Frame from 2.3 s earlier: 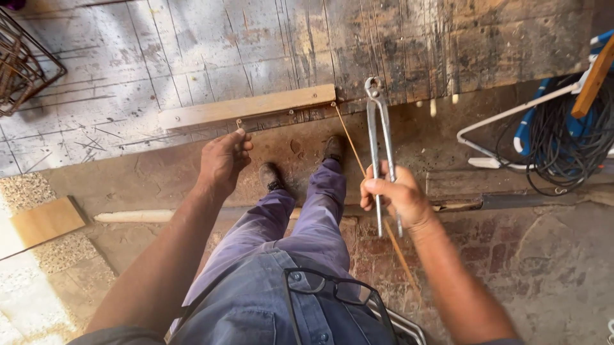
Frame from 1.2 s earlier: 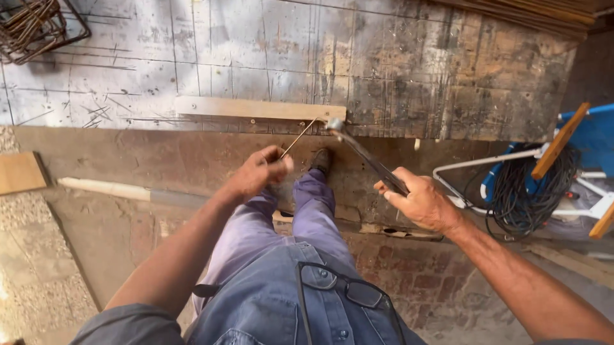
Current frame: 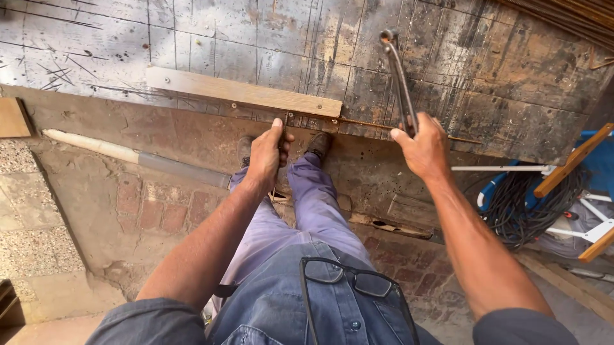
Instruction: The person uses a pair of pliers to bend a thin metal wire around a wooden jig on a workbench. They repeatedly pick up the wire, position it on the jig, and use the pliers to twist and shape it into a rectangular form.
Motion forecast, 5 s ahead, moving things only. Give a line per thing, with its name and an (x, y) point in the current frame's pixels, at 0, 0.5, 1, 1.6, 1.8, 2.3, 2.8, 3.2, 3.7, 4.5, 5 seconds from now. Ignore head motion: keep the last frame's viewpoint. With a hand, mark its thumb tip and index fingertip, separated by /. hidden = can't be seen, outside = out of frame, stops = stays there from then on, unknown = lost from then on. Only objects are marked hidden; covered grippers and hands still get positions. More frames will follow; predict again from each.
long metal pliers: (400, 82) (386, 161) (384, 158) (386, 149) (387, 147) (394, 141) (386, 151) (364, 164) (324, 176) (312, 177) (306, 175)
thin rusty metal wire: (345, 121) (341, 120) (338, 120) (332, 120) (332, 121) (334, 118) (332, 119) (330, 118) (321, 118) stops
right hand: (397, 136)/(407, 132) (410, 179)/(394, 174) (411, 170)/(392, 169) (409, 159)/(395, 167) (408, 157)/(399, 170) (415, 163)/(426, 167) (404, 185)/(410, 183) (373, 209)/(378, 206) (297, 210)/(301, 210) (276, 200)/(280, 202) (271, 194)/(275, 196)

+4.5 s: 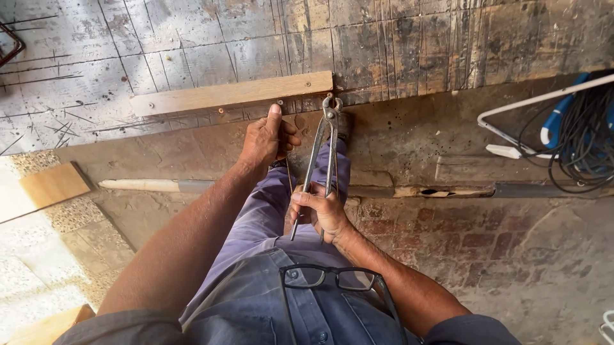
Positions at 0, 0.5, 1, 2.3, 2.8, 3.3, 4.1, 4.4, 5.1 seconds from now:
long metal pliers: (321, 161) (315, 160) (314, 158) (363, 157) (357, 154) (362, 157) (379, 91) (339, 39) (338, 22)
thin rusty metal wire: (312, 98) (312, 97) (313, 98) (337, 127) (337, 128) (336, 124) (304, 144) (282, 133) (277, 126)
left hand: (277, 105)/(293, 130) (277, 106)/(293, 133) (278, 106)/(293, 135) (277, 129)/(302, 143) (279, 126)/(304, 142) (276, 126)/(300, 143) (231, 122)/(263, 135) (219, 124)/(240, 151) (212, 115)/(227, 143)
right hand: (290, 194)/(295, 195) (283, 190)/(289, 190) (279, 187)/(284, 188) (344, 185)/(348, 187) (340, 188)/(341, 189) (343, 193)/(345, 191) (377, 159)/(374, 150) (354, 107)/(357, 99) (352, 89)/(355, 81)

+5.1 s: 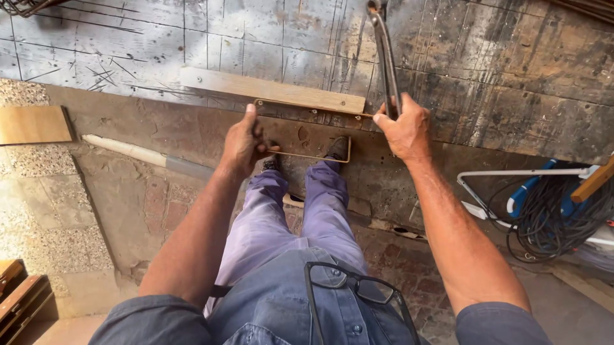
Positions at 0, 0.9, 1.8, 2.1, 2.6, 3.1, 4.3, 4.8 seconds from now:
long metal pliers: (386, 59) (412, 165) (409, 153) (408, 157) (382, 166) (338, 177) (317, 164) (321, 172)
left hand: (253, 103)/(259, 132) (257, 102)/(260, 134) (292, 139)/(267, 130) (299, 154)/(264, 133) stops
right hand: (380, 117)/(384, 111) (439, 182)/(422, 181) (428, 161)/(424, 182) (424, 178)/(425, 186) (387, 207)/(386, 210) (313, 204)/(313, 210) (282, 179)/(281, 184) (300, 188)/(289, 186)

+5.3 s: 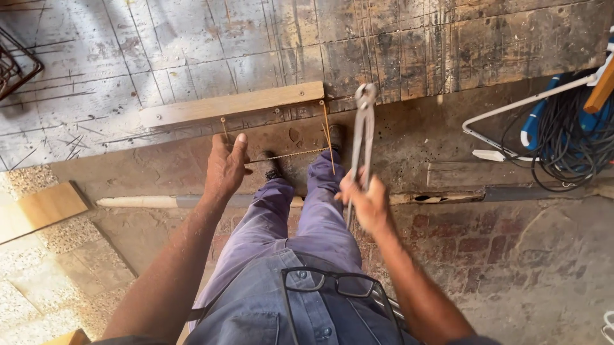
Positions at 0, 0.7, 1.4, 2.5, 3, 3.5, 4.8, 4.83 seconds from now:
long metal pliers: (362, 144) (368, 81) (385, 44) (385, 44) (385, 44) (377, 36) (390, 119) (390, 120)
thin rusty metal wire: (280, 134) (279, 132) (274, 129) (303, 147) stops
left hand: (243, 134)/(238, 143) (230, 137)/(239, 143) (216, 119)/(225, 128) (273, 123)/(288, 151) (274, 123)/(290, 151) (276, 122)/(289, 133) (273, 120)/(291, 129) (273, 120)/(290, 129)
right hand: (345, 179)/(345, 182) (379, 125)/(381, 112) (334, 112)/(332, 124) (327, 101)/(330, 97) (327, 102)/(330, 100) (402, 91)/(411, 48) (427, 128)/(408, 136) (427, 127)/(408, 136)

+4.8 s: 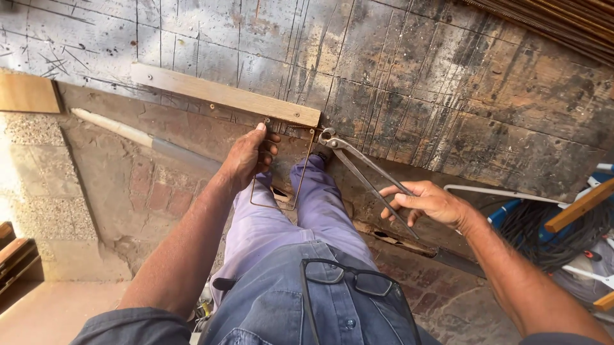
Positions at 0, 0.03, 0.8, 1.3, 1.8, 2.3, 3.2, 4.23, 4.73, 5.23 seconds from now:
long metal pliers: (369, 172) (369, 173) (359, 172) (307, 187) (282, 180) (272, 172) (273, 176) (307, 172) (369, 166) (362, 198)
thin rusty metal wire: (282, 165) (282, 165) (283, 165) (285, 168) (282, 169) (284, 169) (283, 172) (282, 172) outside outside
left hand: (264, 124)/(278, 138) (263, 124)/(278, 138) (263, 124)/(279, 137) (267, 125)/(282, 139) (266, 125)/(280, 142) (268, 124)/(280, 141) (268, 136)/(275, 174) (255, 202)/(255, 201) (0, 78)/(20, 78) outside
right hand: (396, 197)/(379, 194) (396, 196)/(379, 193) (374, 216)/(372, 221) (280, 230)/(277, 233) (240, 204)/(234, 210) (227, 186)/(221, 192) (230, 200)/(224, 195) (328, 202)/(335, 207) (374, 205)/(370, 201) unknown

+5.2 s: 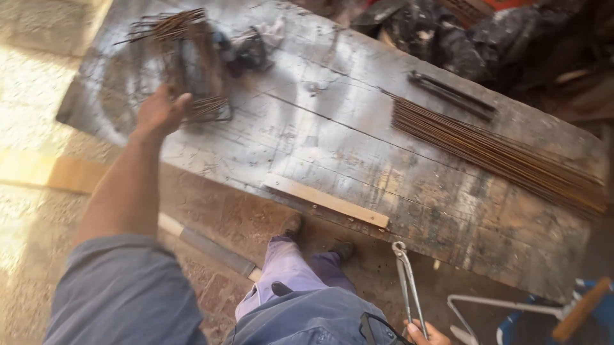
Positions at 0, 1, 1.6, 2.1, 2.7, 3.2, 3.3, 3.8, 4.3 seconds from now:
long metal pliers: (411, 291) outside (400, 330) (437, 299) (403, 245) (396, 253) (395, 253) (439, 290) (419, 281)
thin rusty metal wire: hidden hidden (487, 153) (344, 187) (278, 188) (274, 191) (273, 191) (282, 196) (297, 196)
left hand: (187, 95)/(172, 93) (406, 134)/(416, 132) (425, 134)/(422, 136) (301, 163)/(266, 161) (178, 138)/(151, 140) unknown

